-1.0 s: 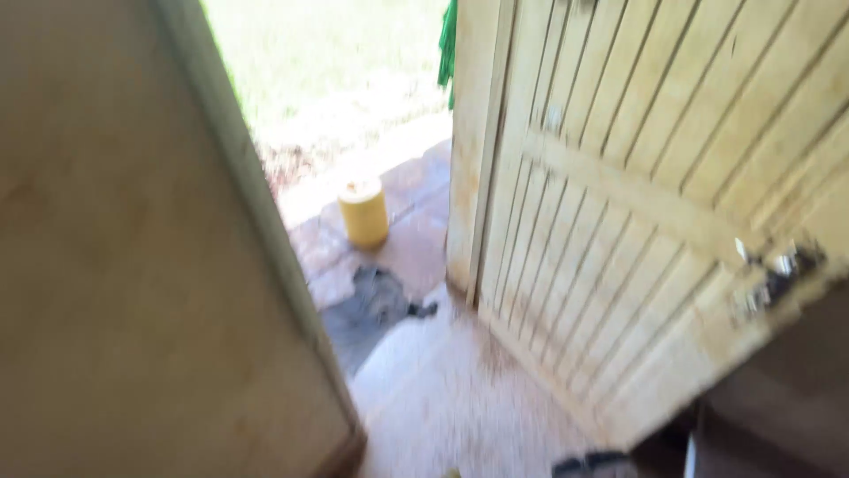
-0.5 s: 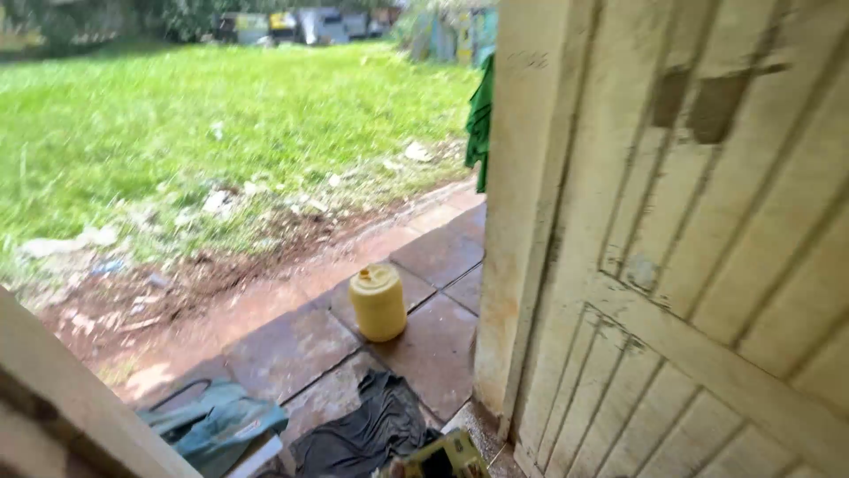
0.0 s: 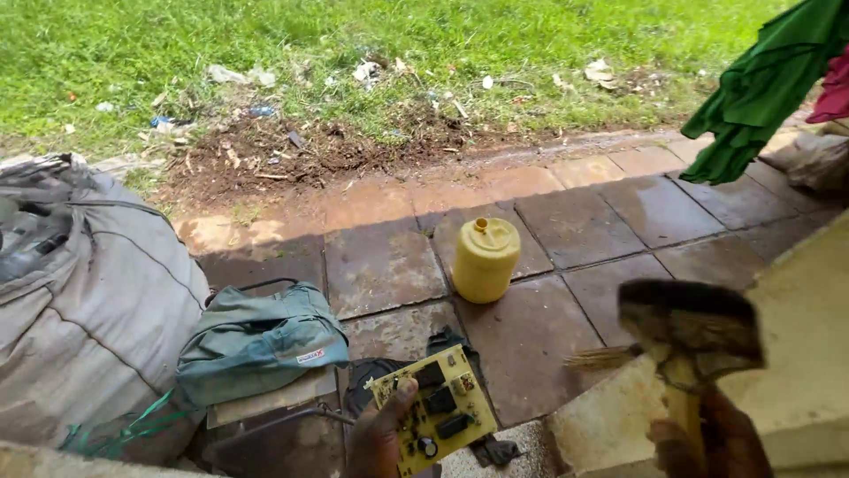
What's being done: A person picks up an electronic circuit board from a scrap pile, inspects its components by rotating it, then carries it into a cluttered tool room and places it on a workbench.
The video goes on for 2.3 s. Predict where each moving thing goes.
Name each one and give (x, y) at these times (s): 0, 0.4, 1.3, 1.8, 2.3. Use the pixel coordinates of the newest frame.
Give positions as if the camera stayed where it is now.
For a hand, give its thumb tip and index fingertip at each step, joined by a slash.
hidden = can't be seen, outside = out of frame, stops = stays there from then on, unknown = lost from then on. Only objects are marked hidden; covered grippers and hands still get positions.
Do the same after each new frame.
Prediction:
yellow circuit board: (432, 409) (377, 230) (376, 117) (375, 79) (367, 73)
worn paintbrush with pale handle: (687, 356) (572, 108) (471, 112) (449, 66) (424, 104)
left hand: (410, 381)/(420, 403) (360, 212)/(370, 225) unknown
right hand: (657, 428)/(668, 391) (564, 123)/(563, 121) (473, 116)/(477, 126) (463, 63)/(469, 83) (441, 106)/(440, 110)

